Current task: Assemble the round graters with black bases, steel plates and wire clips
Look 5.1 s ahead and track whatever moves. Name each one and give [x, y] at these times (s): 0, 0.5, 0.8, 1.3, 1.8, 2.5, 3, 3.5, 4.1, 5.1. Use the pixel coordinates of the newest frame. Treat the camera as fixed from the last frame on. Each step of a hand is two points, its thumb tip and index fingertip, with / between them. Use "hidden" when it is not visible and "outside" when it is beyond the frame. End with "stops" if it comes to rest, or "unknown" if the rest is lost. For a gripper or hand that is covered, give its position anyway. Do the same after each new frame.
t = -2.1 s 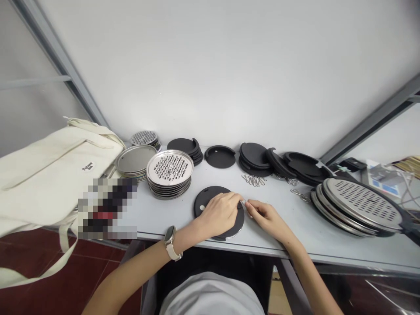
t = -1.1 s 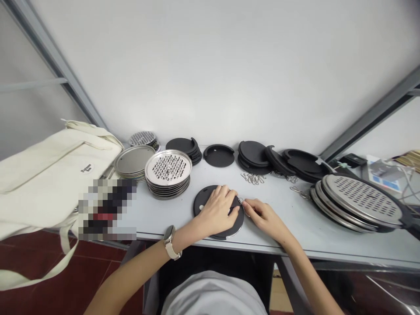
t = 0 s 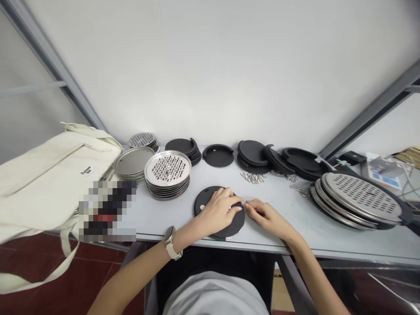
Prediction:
left hand: [241, 207]/[246, 201] [238, 205]/[236, 202] [240, 209]/[240, 202] [242, 209]/[247, 202] [238, 206]/[242, 198] [241, 209]/[245, 203] stops

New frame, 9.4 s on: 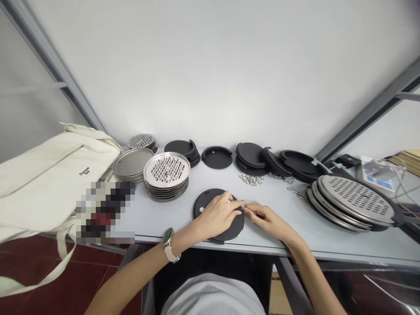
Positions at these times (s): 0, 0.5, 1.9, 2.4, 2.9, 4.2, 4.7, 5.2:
right hand: [244, 211]/[249, 222] [245, 210]/[253, 222] [244, 209]/[253, 222] [249, 210]/[261, 221] [242, 206]/[253, 217] [244, 211]/[249, 223] stops

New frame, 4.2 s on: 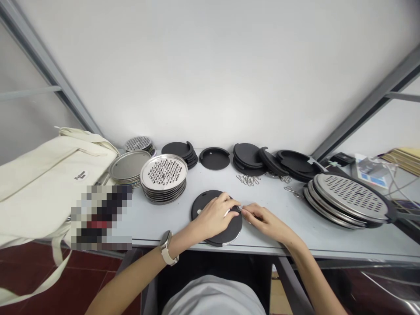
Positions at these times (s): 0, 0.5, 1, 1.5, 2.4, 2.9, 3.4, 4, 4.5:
small wire clip: [240, 207] [239, 207] [240, 206] [239, 206] [240, 206] [240, 207] [239, 207] [240, 206] [247, 202]
left hand: [238, 212]/[242, 205] [236, 209]/[242, 203] [235, 210]/[243, 202] [236, 210]/[241, 203] [236, 209]/[241, 203] [237, 209]/[242, 203] [237, 210]/[242, 203] [236, 209]/[242, 204] [232, 206]/[236, 201]
right hand: [242, 212]/[247, 224] [241, 209]/[249, 223] [241, 209]/[248, 222] [241, 209]/[249, 222] [241, 210]/[250, 222] [241, 210]/[252, 220] [242, 210]/[249, 218] [241, 207]/[248, 218] [250, 203]/[260, 214]

